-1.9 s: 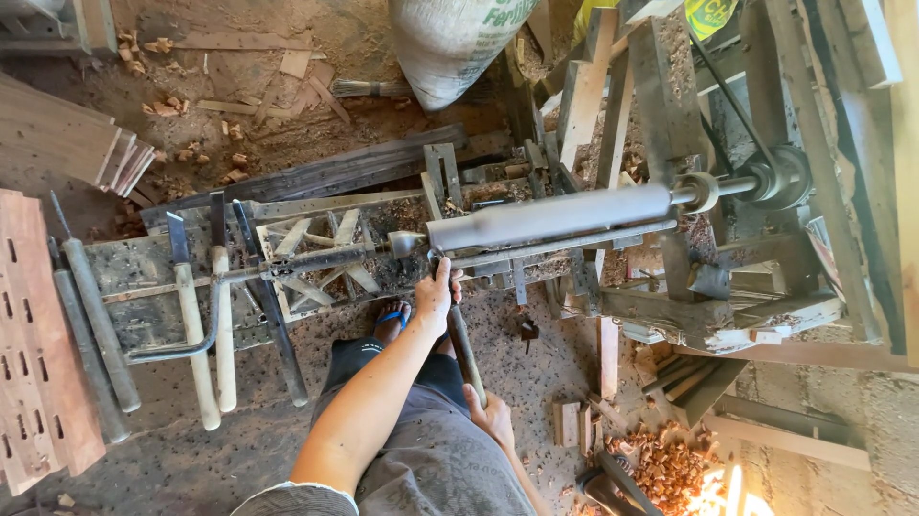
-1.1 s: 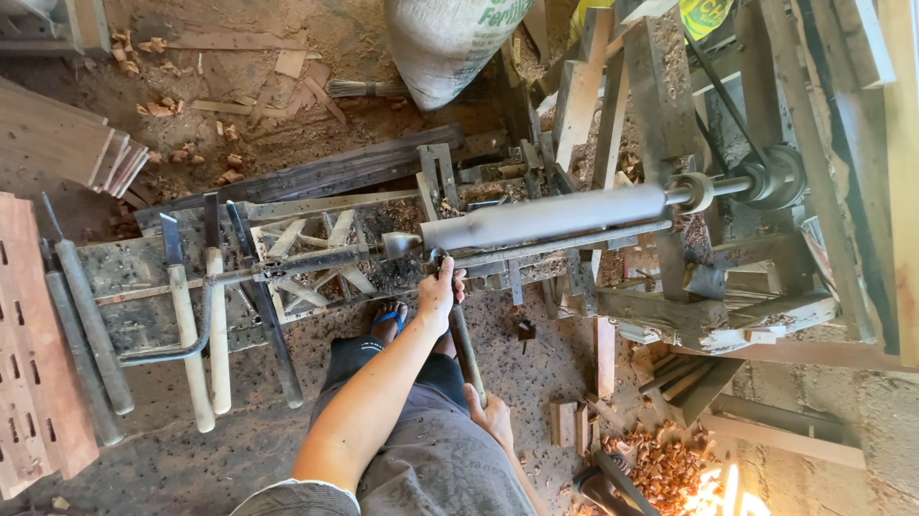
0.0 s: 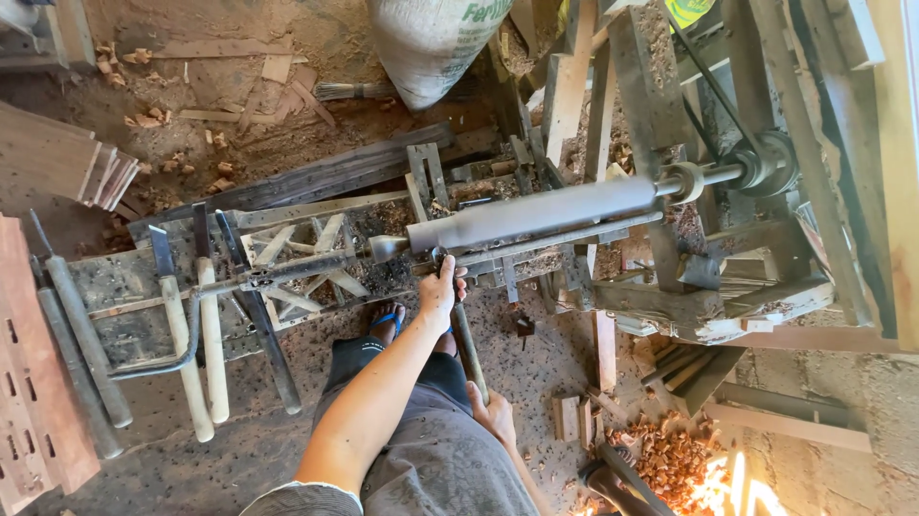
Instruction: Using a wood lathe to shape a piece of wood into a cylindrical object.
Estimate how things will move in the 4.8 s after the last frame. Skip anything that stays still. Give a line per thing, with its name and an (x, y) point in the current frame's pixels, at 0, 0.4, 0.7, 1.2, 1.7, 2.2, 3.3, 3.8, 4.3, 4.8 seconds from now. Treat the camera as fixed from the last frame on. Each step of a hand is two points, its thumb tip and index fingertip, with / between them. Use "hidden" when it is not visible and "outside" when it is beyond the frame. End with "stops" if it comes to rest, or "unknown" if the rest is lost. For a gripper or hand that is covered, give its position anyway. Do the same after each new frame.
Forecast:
long-handled woodturning gouge: (464, 337) (470, 337) (473, 336) (474, 335) (470, 336) (464, 338) (451, 341) stops
left hand: (449, 257)/(462, 272) (458, 256)/(472, 272) (461, 255)/(474, 272) (467, 255)/(477, 272) (464, 256)/(473, 272) (456, 257)/(467, 274) (439, 260)/(453, 276) (432, 261)/(448, 277) stops
right hand: (471, 384)/(476, 401) (474, 383)/(479, 400) (475, 383)/(479, 401) (474, 384)/(477, 404) (471, 384)/(472, 407) (466, 386)/(470, 409) (455, 390)/(459, 409) stops

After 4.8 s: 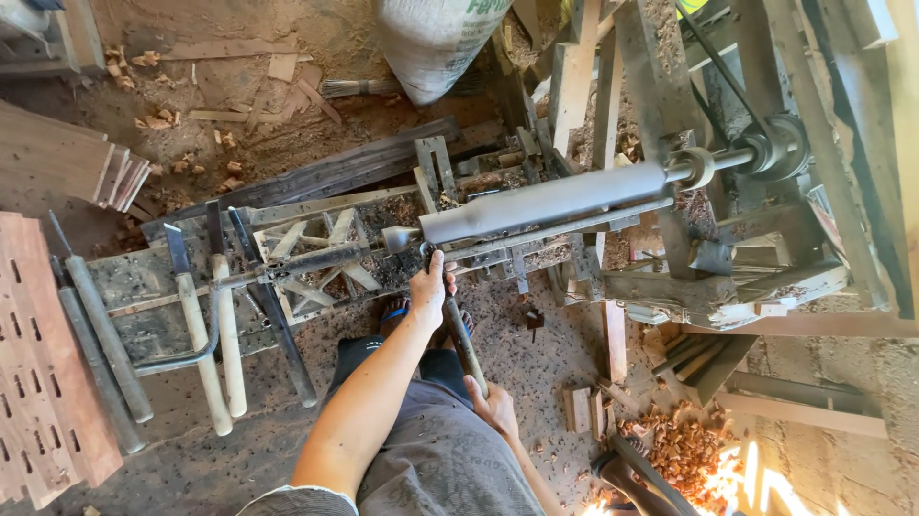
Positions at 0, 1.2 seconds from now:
long-handled woodturning gouge: (458, 331) (513, 332)
left hand: (439, 252)/(453, 268) (503, 254)/(501, 262)
right hand: (469, 380)/(476, 395) (526, 404)/(527, 418)

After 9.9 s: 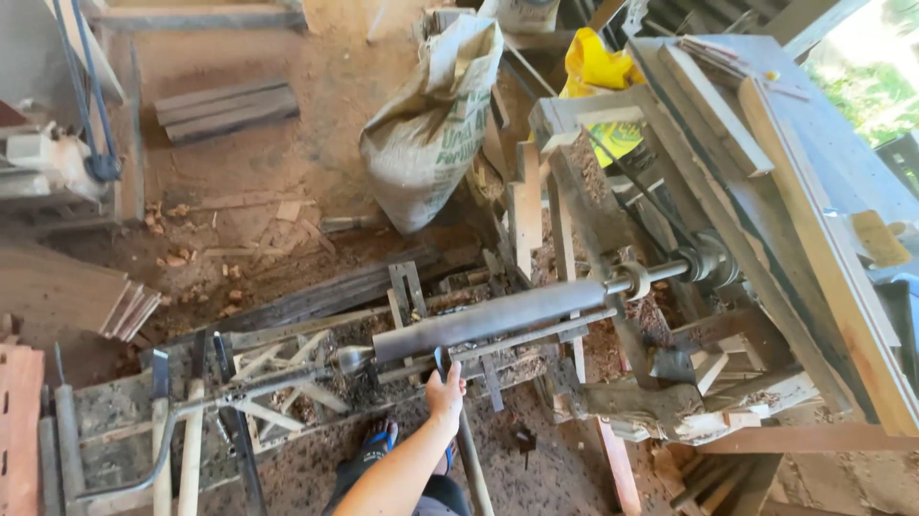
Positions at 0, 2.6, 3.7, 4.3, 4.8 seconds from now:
long-handled woodturning gouge: (464, 437) (455, 455) (474, 436) (475, 432) (468, 437)
left hand: (457, 362)/(458, 373) (443, 363)/(441, 375) (471, 352)/(471, 363) (475, 351)/(476, 362) (467, 353)/(467, 365)

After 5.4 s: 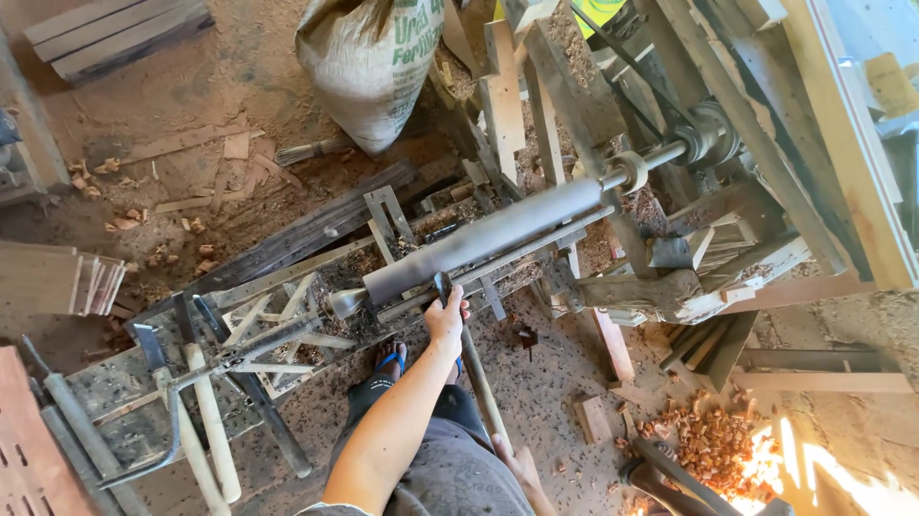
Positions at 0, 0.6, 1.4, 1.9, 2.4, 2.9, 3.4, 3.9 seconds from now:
left hand: (459, 287)/(461, 297) (449, 289)/(452, 298) (443, 290)/(447, 301) (449, 286)/(454, 296) (456, 283)/(461, 292) (462, 280)/(466, 291) (468, 279)/(471, 288) (475, 278)/(477, 287)

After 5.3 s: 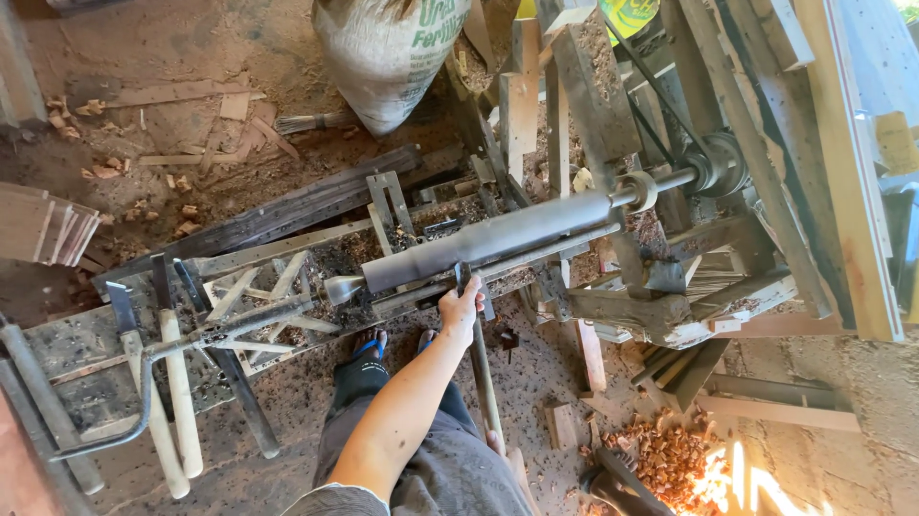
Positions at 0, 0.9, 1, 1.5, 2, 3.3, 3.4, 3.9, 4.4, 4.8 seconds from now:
long-handled woodturning gouge: (480, 360) (467, 368) (466, 369) (459, 371) (456, 372) (465, 365) (466, 364) (473, 361) (479, 360) (482, 359)
left hand: (478, 279)/(479, 289) (461, 285)/(462, 296) (458, 287)/(459, 297) (446, 290)/(449, 299) (439, 290)/(443, 300) (451, 283)/(454, 296) (452, 283)/(455, 295) (460, 280)/(463, 291) (469, 278)/(471, 289) (475, 277)/(477, 286)
right hand: (491, 433)/(487, 463) (481, 441)/(480, 470) (480, 442)/(478, 470) (475, 443)/(477, 471) (474, 443)/(479, 470) (483, 434)/(480, 461) (484, 433)/(482, 461) (490, 432)/(487, 458) stops

